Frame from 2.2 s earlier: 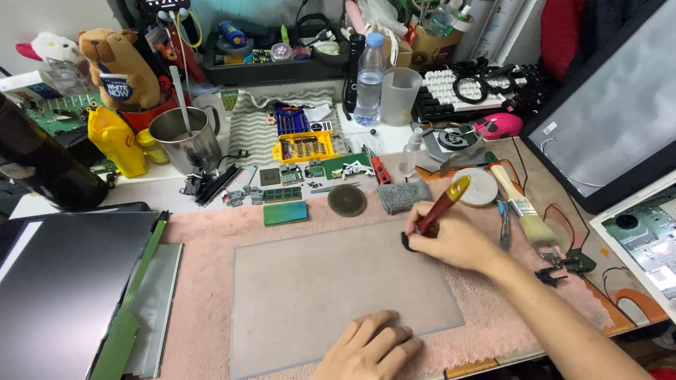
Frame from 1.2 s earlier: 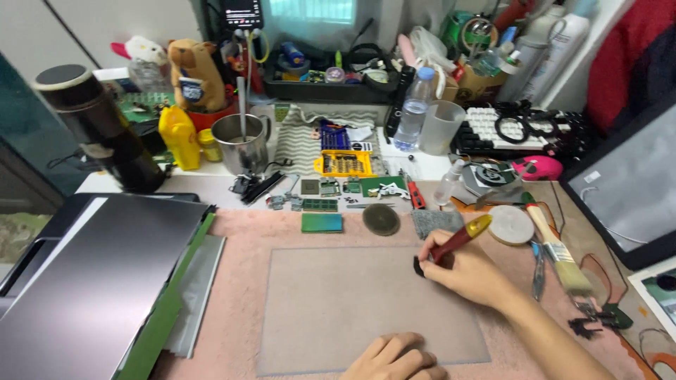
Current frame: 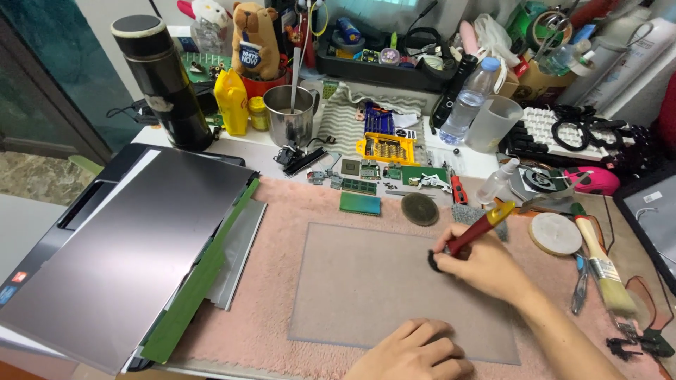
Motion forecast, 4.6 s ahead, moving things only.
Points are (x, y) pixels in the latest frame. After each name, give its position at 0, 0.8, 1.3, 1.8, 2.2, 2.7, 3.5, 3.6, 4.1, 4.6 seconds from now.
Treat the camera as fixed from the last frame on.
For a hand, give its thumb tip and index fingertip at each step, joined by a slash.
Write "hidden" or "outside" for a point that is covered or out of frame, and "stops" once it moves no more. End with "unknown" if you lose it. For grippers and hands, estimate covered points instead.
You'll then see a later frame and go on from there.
red brush with gold-tipped handle: (470, 233) (449, 229) (439, 221) (426, 224) (404, 222) (391, 224) (365, 213) (356, 220) (348, 219) (327, 223)
left hand: (460, 378)/(470, 367) outside/(468, 368) outside/(466, 368) (456, 378)/(465, 365) (455, 379)/(458, 365) (452, 375)/(455, 366) outside/(474, 364) outside/(475, 364) (454, 378)/(468, 357) (445, 367)/(457, 356)
right hand: (437, 260)/(440, 257) (416, 257)/(419, 254) (412, 247)/(417, 245) (387, 243)/(396, 242) (373, 246)/(378, 245) (366, 254)/(370, 252) (350, 248)/(352, 247) (336, 245)/(342, 245) (338, 252)/(340, 249) (303, 251)/(308, 250)

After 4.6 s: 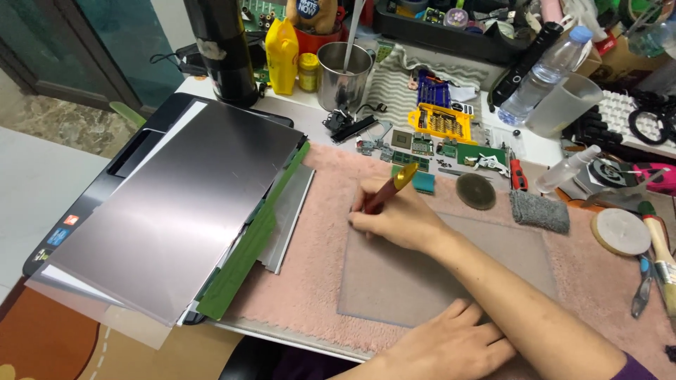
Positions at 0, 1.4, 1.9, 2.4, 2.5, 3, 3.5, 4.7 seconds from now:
red brush with gold-tipped handle: (382, 195) (424, 218) (443, 221) (448, 224) (449, 231) (469, 227) (475, 221) (517, 226)
left hand: (491, 353)/(503, 344) (490, 360)/(520, 341) (485, 353)/(529, 335) (480, 351)/(508, 346) (481, 354)/(510, 346) (480, 350)/(506, 345) (489, 355)/(512, 347) outside/(518, 353)
right hand: (355, 222)/(360, 221) (389, 243)/(393, 242) (414, 251)/(417, 246) (424, 243)/(430, 243) (417, 248)/(428, 251) (444, 259)/(444, 254) (449, 243)/(455, 242) (484, 248)/(488, 246)

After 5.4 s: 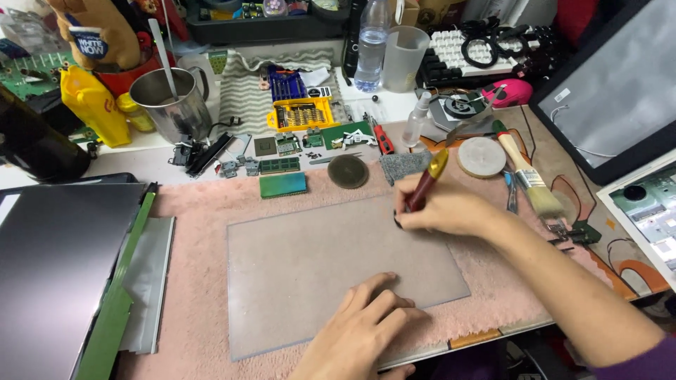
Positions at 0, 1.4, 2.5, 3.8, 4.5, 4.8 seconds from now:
red brush with gold-tipped handle: (420, 190) (455, 217) (434, 221) (397, 222) (375, 229) (363, 233)
left hand: (411, 371)/(424, 313) (409, 371)/(423, 312) (403, 365)/(436, 332) (399, 373)/(431, 335) (405, 374)/(428, 339) (403, 350)/(426, 335)
right hand: (400, 223)/(405, 220) (423, 250)/(431, 247) (402, 247)/(410, 247) (377, 258)/(383, 254) (359, 269)/(363, 260) (343, 271)/(348, 264)

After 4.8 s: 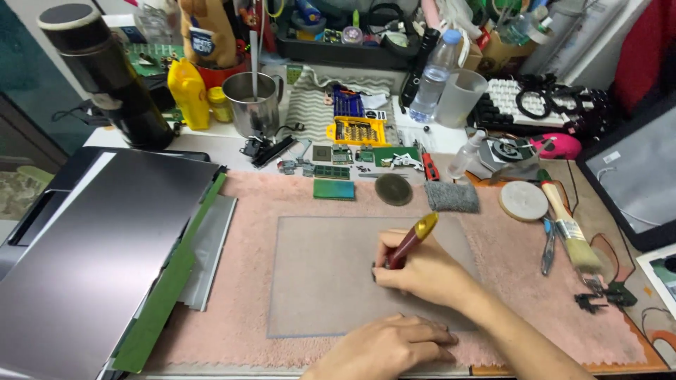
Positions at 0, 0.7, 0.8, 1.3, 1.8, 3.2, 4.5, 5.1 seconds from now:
red brush with gold-tipped handle: (405, 247) (383, 247) (379, 241) (362, 242) (355, 235) (317, 233) (321, 273) (351, 263)
left hand: (428, 365)/(452, 355) (426, 363)/(455, 355) (427, 364)/(454, 356) (427, 369)/(454, 357) (433, 364)/(454, 355) (444, 361)/(469, 353) outside/(455, 351) outside/(453, 355)
right hand: (380, 278)/(386, 272) (362, 280)/(367, 274) (368, 271)/(373, 269) (336, 267)/(341, 266) (339, 276)/(342, 270) (295, 277)/(299, 273) (291, 296)/(302, 295) (338, 278)/(349, 277)

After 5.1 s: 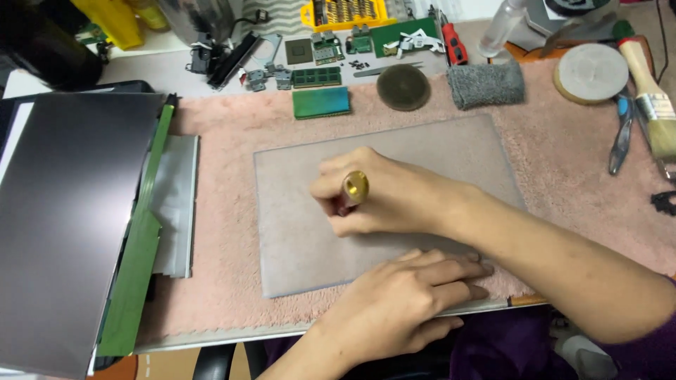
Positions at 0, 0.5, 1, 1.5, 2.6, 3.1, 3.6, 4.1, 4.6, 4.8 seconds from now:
red brush with gold-tipped handle: (349, 201) (375, 207) (412, 212) (446, 193) (539, 191) (585, 199) (587, 180) (589, 223) (577, 212) (550, 216)
left hand: (453, 327)/(484, 290) (452, 325)/(483, 292) (452, 325)/(483, 292) (463, 302)/(490, 290) (466, 303)/(480, 273) (466, 303)/(475, 270) (466, 300)/(478, 269) (461, 294)/(476, 268) stops
right hand: (336, 220)/(348, 219) (346, 233)/(357, 236) (384, 245)/(405, 247) (410, 219)/(424, 224) (458, 203)/(470, 205) (495, 230)/(507, 227) (505, 199)/(520, 198) (502, 235)/(521, 242) (515, 239)/(533, 244) (480, 230)/(490, 236)

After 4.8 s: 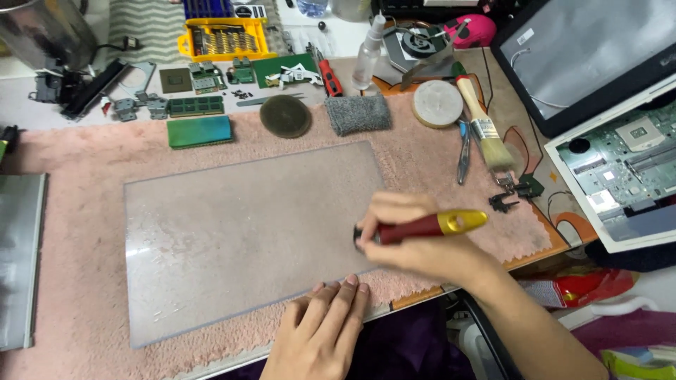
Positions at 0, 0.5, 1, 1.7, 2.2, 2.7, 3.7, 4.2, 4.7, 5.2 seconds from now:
red brush with gold-tipped handle: (416, 228) (410, 230) (376, 225) (340, 215) (289, 232) (268, 253) (191, 281) (177, 298) (412, 210) (367, 195)
clear rectangular plastic sheet: (264, 231) (264, 231) (264, 231) (260, 242) (259, 229) (254, 227) (248, 223) (247, 225) (242, 231) (260, 228)
left hand: (350, 311)/(364, 285) (336, 326)/(347, 294) (117, 231)/(124, 215) (100, 224)/(112, 197) (122, 234)/(119, 198) (129, 245)/(137, 205) (129, 265)/(130, 245) (113, 269)/(123, 244) (117, 268)/(119, 253) (124, 254)/(131, 254)
right hand: (363, 247)/(372, 252) (362, 264)/(376, 264) (333, 248)/(341, 250) (305, 255)/(316, 255) (240, 270)/(258, 268) (218, 305)/(236, 298) (123, 325)/(138, 313) (112, 348)/(134, 335) (359, 244)/(366, 237) (293, 234)/(302, 218)

